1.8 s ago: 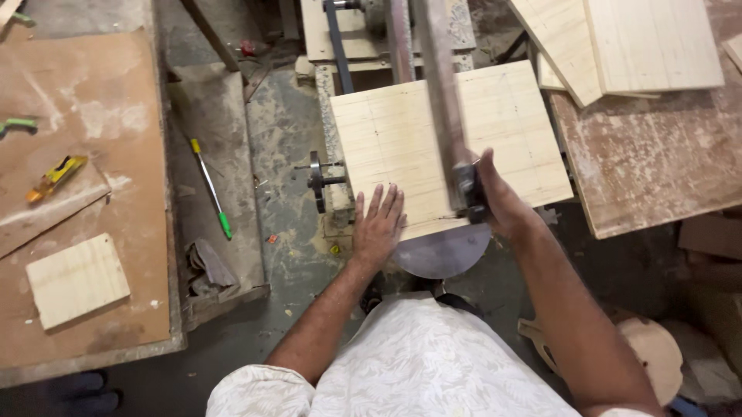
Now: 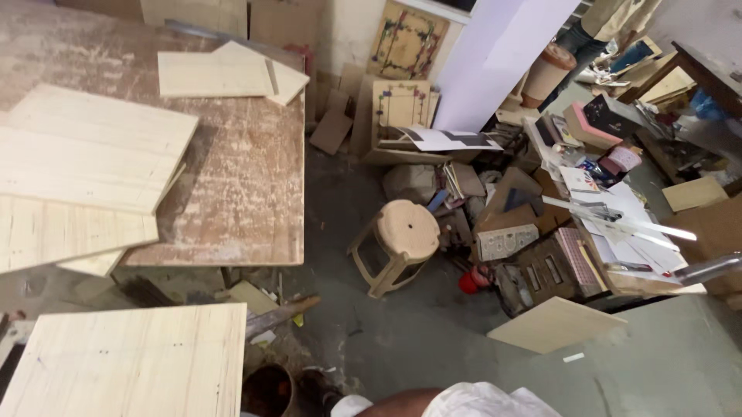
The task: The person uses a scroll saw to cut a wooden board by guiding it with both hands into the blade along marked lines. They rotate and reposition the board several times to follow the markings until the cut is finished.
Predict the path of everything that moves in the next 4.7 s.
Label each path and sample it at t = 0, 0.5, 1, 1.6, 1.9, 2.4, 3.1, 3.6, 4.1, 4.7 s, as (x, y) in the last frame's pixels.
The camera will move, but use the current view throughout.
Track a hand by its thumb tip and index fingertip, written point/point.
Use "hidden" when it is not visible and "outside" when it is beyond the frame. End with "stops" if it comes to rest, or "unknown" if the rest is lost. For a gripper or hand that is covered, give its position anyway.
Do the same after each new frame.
pencil-marked wooden board: (128, 376) (128, 376) (128, 376) outside outside outside outside outside outside outside
right hand: outside/(137, 409) (140, 410)/(147, 403) outside (154, 363)/(140, 347) (152, 358)/(139, 349) (147, 400)/(166, 405) (232, 296)/(251, 302) (231, 313)/(251, 322) (223, 317)/(250, 324) (180, 380)/(175, 343)

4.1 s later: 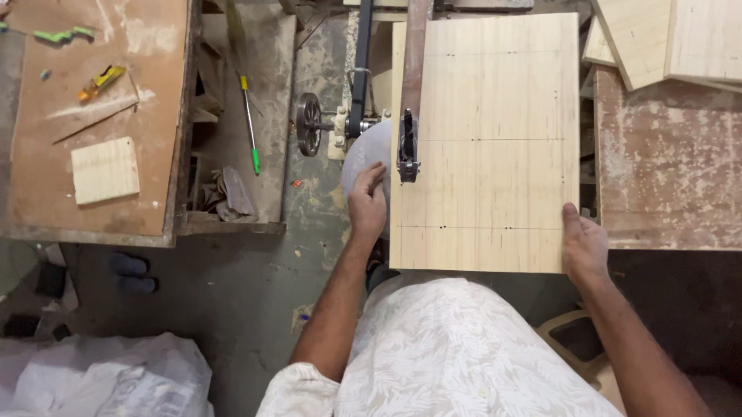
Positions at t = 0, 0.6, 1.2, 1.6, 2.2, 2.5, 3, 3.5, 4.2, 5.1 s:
pencil-marked wooden board: (487, 144) (477, 147) (462, 149) (462, 149) (462, 149) (462, 149) (462, 149) (485, 147) (490, 134) (490, 131)
left hand: (386, 183)/(390, 170) (403, 192)/(408, 183) (402, 201)/(408, 194) (401, 197)/(406, 191) (402, 193)/(405, 188) (407, 195)/(411, 186) (408, 197)/(412, 191) (425, 215)/(407, 171) (405, 195)/(396, 166) (394, 222)/(390, 192)
right hand: (565, 206)/(550, 231) (525, 190)/(549, 176) (404, 130)/(428, 129) (398, 123)/(424, 122) (399, 119)/(423, 131) (405, 118)/(429, 127) (472, 193)/(443, 163) (477, 104)/(492, 67) (540, 240)/(541, 232) (562, 203)/(557, 214)

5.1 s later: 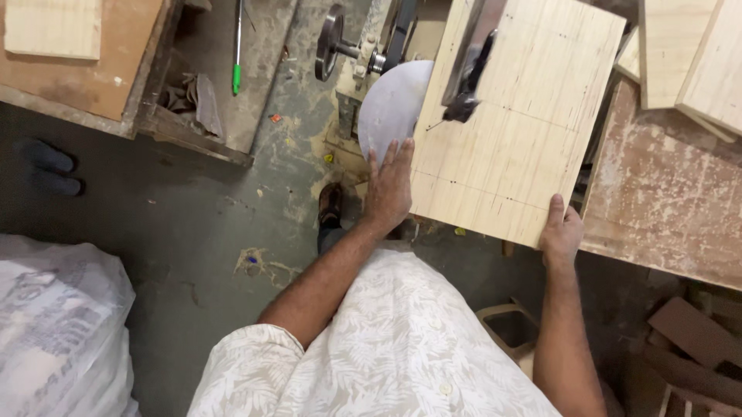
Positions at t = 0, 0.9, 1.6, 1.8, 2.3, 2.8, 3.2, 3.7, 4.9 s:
right hand: (557, 197)/(545, 208) (573, 208)/(552, 221) (578, 201)/(557, 213) (578, 205)/(558, 218) (579, 204)/(558, 216) (579, 204)/(559, 222) (578, 204)/(557, 218) (580, 205)/(561, 224) (585, 197)/(563, 214)

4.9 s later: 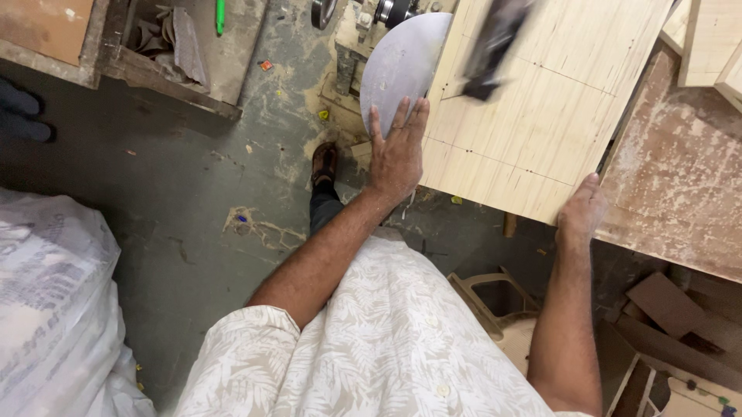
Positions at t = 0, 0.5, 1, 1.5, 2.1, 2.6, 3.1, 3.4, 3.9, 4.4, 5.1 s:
pencil-marked wooden board: (545, 70) (545, 67) (547, 63) (548, 60) (550, 57) (551, 56) (549, 54) (548, 52) (550, 56) stops
left hand: (411, 140)/(422, 103) (409, 139)/(423, 101) (410, 137)/(423, 98) (412, 134)/(424, 95) (414, 133)/(425, 93) (414, 131)/(426, 93) stops
right hand: (595, 176)/(569, 192) (595, 175)/(571, 192) (598, 173)/(571, 185) (601, 169)/(576, 175) (604, 167)/(575, 179) (604, 166)/(578, 171) (604, 165)/(579, 169) (603, 164)/(579, 168) (602, 167)/(579, 176) (606, 168)/(591, 169) (602, 169)/(595, 168)

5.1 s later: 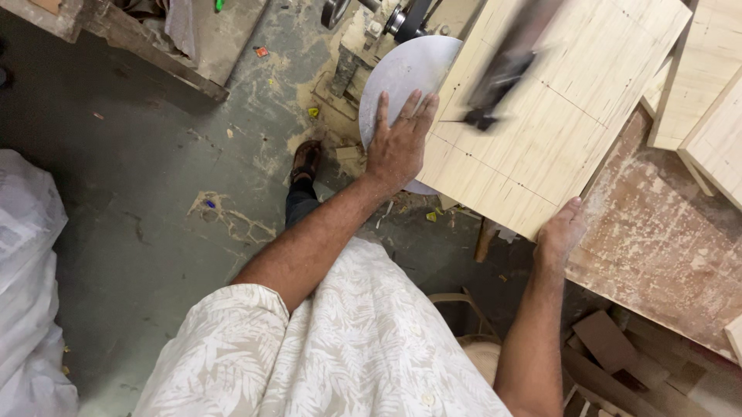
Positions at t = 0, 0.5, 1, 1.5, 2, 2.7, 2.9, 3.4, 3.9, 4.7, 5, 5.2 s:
pencil-marked wooden board: (552, 89) (554, 89) (555, 82) (555, 78) (555, 79) (556, 81) (558, 85) (558, 110) (546, 149) (504, 223) (468, 237) (463, 230)
left hand: (414, 132)/(431, 96) (415, 131)/(432, 94) (415, 128)/(433, 91) (418, 126)/(434, 89) (417, 126)/(434, 88) (417, 126)/(436, 88) (417, 123)/(436, 85) (414, 118)/(441, 89) (418, 115)/(448, 99) (441, 121)/(458, 100) (434, 107)/(442, 70) (424, 96)/(428, 56)
right hand: (578, 200)/(571, 199) (580, 198)/(566, 194) (582, 195)/(568, 193) (584, 192)/(568, 190) (582, 193)/(569, 191) (581, 193)/(561, 193) (579, 199)/(576, 200) (555, 225)/(528, 224) (512, 263)/(490, 255) (415, 294)/(389, 284) (359, 281)/(333, 271) (415, 303)/(395, 282)

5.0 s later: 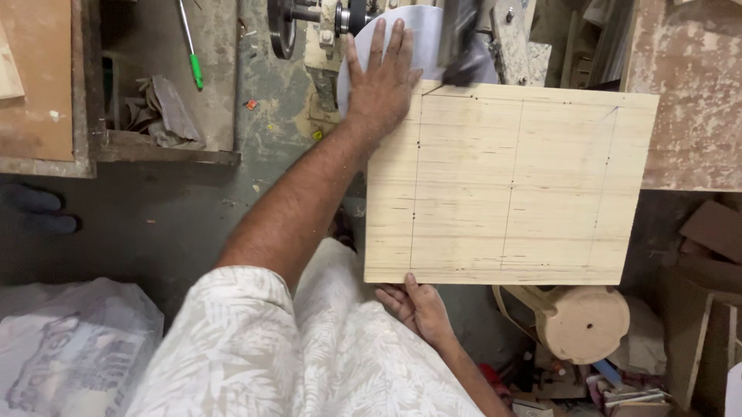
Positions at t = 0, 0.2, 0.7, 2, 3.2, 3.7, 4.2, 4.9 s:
pencil-marked wooden board: (507, 185) (499, 181) (475, 180) (484, 178) (494, 169) (487, 174) stops
left hand: (418, 73)/(411, 32) (403, 67)/(390, 26) (384, 63)/(374, 26) (389, 59)/(378, 20) (390, 61)/(376, 22) (387, 56)/(375, 17) stops
right hand: (415, 269)/(389, 268) (480, 270)/(454, 256) (561, 247)/(546, 232) (567, 251)/(550, 233) (581, 239)/(562, 224) (573, 242)/(556, 225) (572, 244)/(554, 227) (565, 248)/(549, 234)

